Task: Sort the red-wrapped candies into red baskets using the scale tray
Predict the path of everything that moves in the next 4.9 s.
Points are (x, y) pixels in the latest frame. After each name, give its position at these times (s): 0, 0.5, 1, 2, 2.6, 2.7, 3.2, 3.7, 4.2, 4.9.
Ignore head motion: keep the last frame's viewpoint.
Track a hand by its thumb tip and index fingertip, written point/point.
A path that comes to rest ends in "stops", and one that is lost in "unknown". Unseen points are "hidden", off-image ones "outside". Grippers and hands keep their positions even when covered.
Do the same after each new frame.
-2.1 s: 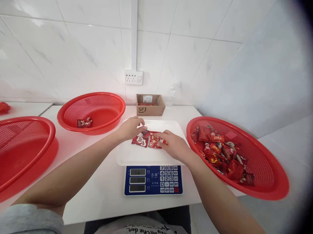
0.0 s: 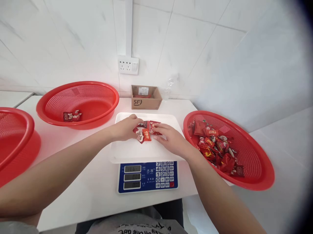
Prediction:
red candy packet with gold and white pattern: (155, 127) (157, 124) (157, 124) (158, 127) (161, 130) (161, 130) (161, 130) (162, 129) (158, 126) (156, 126)
left hand: (141, 137)/(145, 125) (142, 133)/(147, 127) (141, 131)/(146, 125) (147, 146)/(152, 140) (122, 149)/(112, 162) (114, 155)/(104, 170) (112, 163)/(113, 159) (109, 169)/(110, 165) (112, 167)/(113, 165) (113, 167)/(114, 164)
right hand: (155, 135)/(150, 130) (150, 137)/(143, 133) (154, 135)/(146, 130) (157, 135)/(152, 129) (183, 145)/(184, 153) (184, 150)/(190, 161) (168, 156)/(163, 153) (151, 141)/(146, 139) (164, 132)/(154, 131) (146, 140)/(147, 135)

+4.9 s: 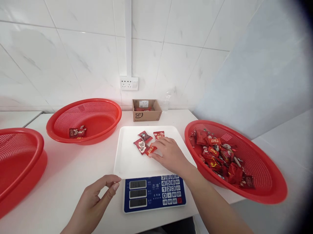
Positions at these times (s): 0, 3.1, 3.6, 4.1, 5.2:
dark red candy packet with white heart label: (141, 146) (141, 146) (141, 146) (141, 146) (129, 141)
red plastic basket: (84, 121) (84, 121) outside outside outside
red plastic basket: (17, 164) outside (81, 123) (83, 127) (81, 131)
left hand: (119, 184)/(120, 181) (18, 161)/(40, 134) (24, 140)/(45, 130) (92, 148)/(97, 141) (127, 143)/(130, 143)

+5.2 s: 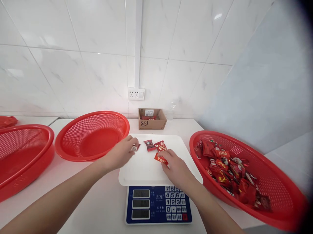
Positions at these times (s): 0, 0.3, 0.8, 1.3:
dark red candy packet with white heart label: (135, 148) (123, 146) (101, 142) (101, 142)
small bright red candy with gold lettering: (160, 159) (169, 154) (134, 143) hidden
left hand: (132, 150)/(136, 149) (126, 138)/(126, 137) (138, 142)/(136, 146) (145, 148)/(157, 145)
right hand: (165, 162)/(156, 157) (170, 156)/(163, 150) (168, 158)/(163, 151) (164, 156)/(160, 146)

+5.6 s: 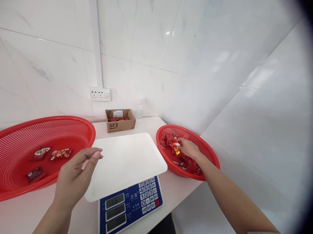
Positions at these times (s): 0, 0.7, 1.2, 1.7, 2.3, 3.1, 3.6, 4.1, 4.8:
large red, gold and white candy packet: (176, 148) (121, 150) (121, 153) (118, 155) (119, 152) stops
red candy with round white emblem: hidden (133, 161) (136, 161) (136, 153) stops
left hand: (99, 154)/(99, 152) (113, 156)/(115, 147) (116, 155)/(115, 146) (113, 158)/(116, 153) (113, 159)/(116, 148) (112, 161)/(113, 151) (110, 162)/(111, 152) stops
right hand: (177, 146)/(177, 141) (124, 150)/(127, 140) (127, 149)/(131, 151) (138, 143)/(138, 140) (130, 154)/(127, 140) (179, 160)/(179, 156) (177, 157)/(177, 153) (173, 155)/(175, 156) (134, 151)/(132, 149)

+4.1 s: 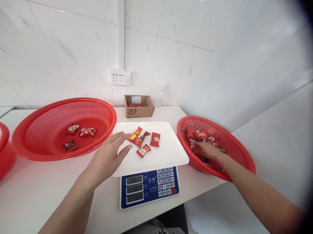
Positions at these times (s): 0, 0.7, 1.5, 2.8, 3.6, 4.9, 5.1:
large red, gold and white candy packet: (138, 136) (138, 136) (138, 136) (145, 132) (142, 131) stops
red candy with round white emblem: (155, 139) (155, 139) hidden (164, 140) (166, 140) (163, 144) (163, 144)
small red candy with cream label: (143, 151) (143, 151) (143, 151) (149, 151) (150, 148) (150, 151) (148, 153)
left hand: (131, 145)/(132, 135) (131, 145)/(133, 136) (132, 147)/(134, 137) (159, 155)/(156, 137) (154, 153)/(150, 146) (147, 151)/(142, 149) (145, 142)/(144, 131)
right hand: (193, 148)/(195, 149) (154, 138)/(151, 136) (148, 152)/(145, 142) (157, 157)/(153, 145) (162, 156)/(156, 145) (154, 150)/(161, 161) (153, 140)/(155, 147)

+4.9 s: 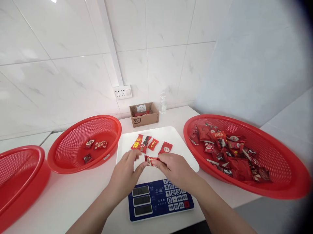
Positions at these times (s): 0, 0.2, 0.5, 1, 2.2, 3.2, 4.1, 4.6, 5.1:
large red, gold and white candy packet: (141, 143) (143, 143) (144, 142) (138, 138) (141, 135) (135, 137) (138, 141) (138, 141) (144, 140)
red candy with round white emblem: (166, 148) (166, 148) (166, 148) (166, 148) (166, 148) (166, 148) hidden hidden (158, 153)
small red candy with cream label: (152, 161) (151, 162) (151, 162) (151, 162) (151, 162) (151, 162) (151, 160) (149, 157) (147, 155)
left hand: (145, 161)/(142, 160) (145, 152)/(144, 140) (144, 147)/(144, 136) (140, 140)/(137, 126) (145, 135)/(143, 132) (135, 134)/(133, 131) (152, 156)/(152, 144) (152, 159)/(154, 146) (150, 156)/(151, 144)
right hand: (153, 160)/(162, 171) (153, 149)/(157, 156) (150, 136)/(153, 141) (148, 131)/(150, 137) (144, 134)/(145, 135) (153, 141)/(150, 134) (158, 153)/(152, 148) stops

